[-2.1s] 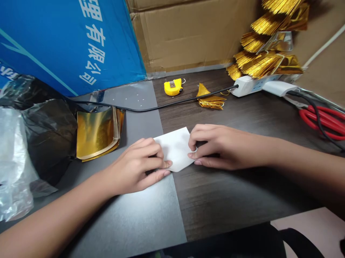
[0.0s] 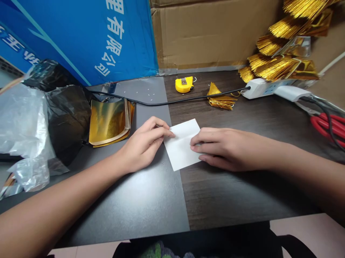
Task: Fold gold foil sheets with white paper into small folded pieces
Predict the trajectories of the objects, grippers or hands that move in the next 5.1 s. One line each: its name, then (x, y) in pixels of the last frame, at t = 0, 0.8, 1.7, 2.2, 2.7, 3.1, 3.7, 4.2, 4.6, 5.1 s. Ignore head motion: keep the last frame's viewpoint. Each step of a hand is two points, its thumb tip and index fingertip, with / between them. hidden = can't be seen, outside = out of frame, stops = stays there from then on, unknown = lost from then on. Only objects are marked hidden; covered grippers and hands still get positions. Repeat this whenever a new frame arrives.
gold foil sheet with white backing: (183, 145) (189, 151) (190, 151) (191, 152) (191, 152) (190, 151) (191, 151) (190, 151) (189, 149) (192, 149)
left hand: (161, 136)/(175, 139) (176, 150)/(187, 143) (182, 165)/(190, 150) (183, 166)/(192, 150) (184, 167)/(192, 151) (183, 168)/(192, 165) (184, 170)/(190, 167) (184, 173)/(189, 167) (178, 159)/(179, 159) (178, 155)/(175, 156)
right hand: (202, 158)/(196, 156) (193, 151)/(194, 152) (195, 151)/(194, 148) (195, 149)/(194, 146) (195, 149)/(193, 147) (195, 149)/(191, 149) (193, 151)/(190, 152) (192, 154)/(185, 148) (195, 153)/(196, 148) (212, 151)/(205, 152)

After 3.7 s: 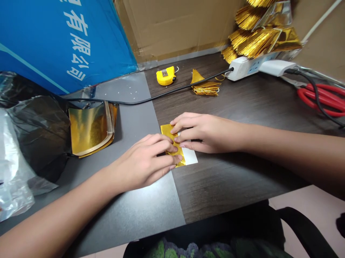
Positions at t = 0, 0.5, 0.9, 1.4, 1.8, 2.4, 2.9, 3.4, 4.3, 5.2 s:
gold foil sheet with white backing: (178, 145) (178, 145) (177, 144) (180, 144) (180, 144) (182, 145) (176, 142) (165, 129) (167, 130) (177, 150)
left hand: (174, 166)/(180, 162) (174, 169)/(179, 162) (165, 157)/(168, 156) (166, 152)/(163, 154) (166, 153)/(164, 154) (167, 148)/(165, 149) (164, 144)/(166, 125) (160, 134)/(152, 132) (158, 134)/(152, 137) (167, 144)/(166, 140)
right hand: (181, 146)/(178, 147) (180, 149)/(173, 144) (183, 147)/(185, 142) (200, 143)/(194, 144) (198, 141)/(196, 145) (189, 143)/(182, 130) (187, 140)/(189, 136) (178, 132)/(190, 136) (183, 130)/(198, 141) (177, 147)/(173, 147)

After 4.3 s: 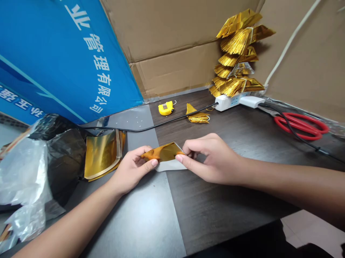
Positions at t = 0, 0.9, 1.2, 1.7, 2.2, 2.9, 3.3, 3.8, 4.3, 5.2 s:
gold foil sheet with white backing: (167, 156) (177, 173) (177, 173) (177, 175) (175, 175) stops
left hand: (160, 159)/(155, 161) (168, 167)/(167, 163) (166, 161)/(166, 162) (163, 166)/(169, 163) (160, 168)/(168, 160) (152, 162)/(163, 164) (154, 165)/(165, 166) (155, 166)/(165, 166) (156, 168)/(165, 168) (153, 166)/(165, 165)
right hand: (179, 156)/(191, 165) (176, 170)/(174, 170) (178, 171)/(175, 171) (179, 171)/(175, 172) (179, 172)/(169, 164) (179, 171)/(172, 170) (180, 173)/(173, 172) (180, 171)/(175, 171) (178, 170)/(171, 172) (181, 173)/(166, 171)

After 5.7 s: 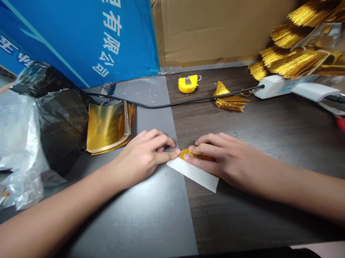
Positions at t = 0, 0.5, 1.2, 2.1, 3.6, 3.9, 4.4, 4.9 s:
gold foil sheet with white backing: (193, 168) (194, 167) (184, 175) (188, 206) (183, 181) (183, 182) stops
left hand: (169, 153)/(182, 154) (169, 155)/(171, 158) (166, 148)/(182, 145) outside/(198, 250) (175, 188)/(168, 192) (176, 188)/(168, 191) (174, 186)/(166, 188) (166, 222)/(175, 202)
right hand: (202, 166)/(181, 161) (200, 165)/(181, 159) (199, 182)/(183, 168) (207, 216)/(205, 207) (198, 205)/(186, 208) (198, 206)/(182, 207) (201, 217)/(180, 205) (200, 224)/(180, 202)

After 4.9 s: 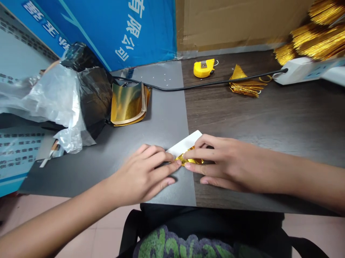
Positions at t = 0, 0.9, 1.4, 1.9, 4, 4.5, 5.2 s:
gold foil sheet with white backing: (187, 150) (185, 151) (185, 165) (183, 175) (185, 175) (190, 175) (204, 154)
left hand: (171, 178)/(180, 166) (166, 173)/(176, 163) (189, 207)/(193, 191) (186, 203)/(190, 202) (172, 198)/(176, 171) (179, 206)/(182, 192) (205, 168)/(202, 162)
right hand: (200, 182)/(185, 167) (198, 179)/(184, 168) (202, 181)/(200, 181) (198, 198)/(199, 194) (206, 190)/(205, 191) (207, 165)/(205, 167) (210, 135)/(206, 138)

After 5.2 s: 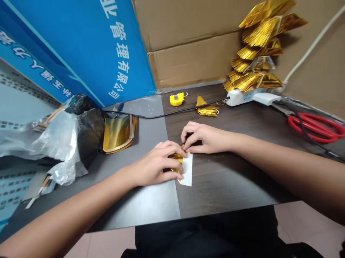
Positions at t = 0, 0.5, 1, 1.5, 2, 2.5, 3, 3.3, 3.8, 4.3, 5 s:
gold foil sheet with white backing: (183, 167) (184, 160) (184, 159) (176, 152) (177, 152) (189, 188) (182, 170) (182, 170) (182, 169) stops
left hand: (183, 180)/(182, 175) (186, 169)/(188, 154) (184, 169)/(183, 159) (177, 162)/(179, 153) (179, 164)/(178, 154) (188, 201)/(189, 187) (183, 182)/(183, 171) (184, 181)/(185, 170) (182, 176)/(183, 171) stops
right hand: (186, 151)/(184, 154) (187, 145)/(184, 145) (187, 147)/(188, 148) (187, 178)/(179, 168) (184, 175)/(185, 171) (195, 218)/(193, 224) (185, 185)/(185, 187) (184, 183)/(186, 185) (183, 180)/(186, 183) (183, 179)/(185, 182) (186, 179)/(186, 186)

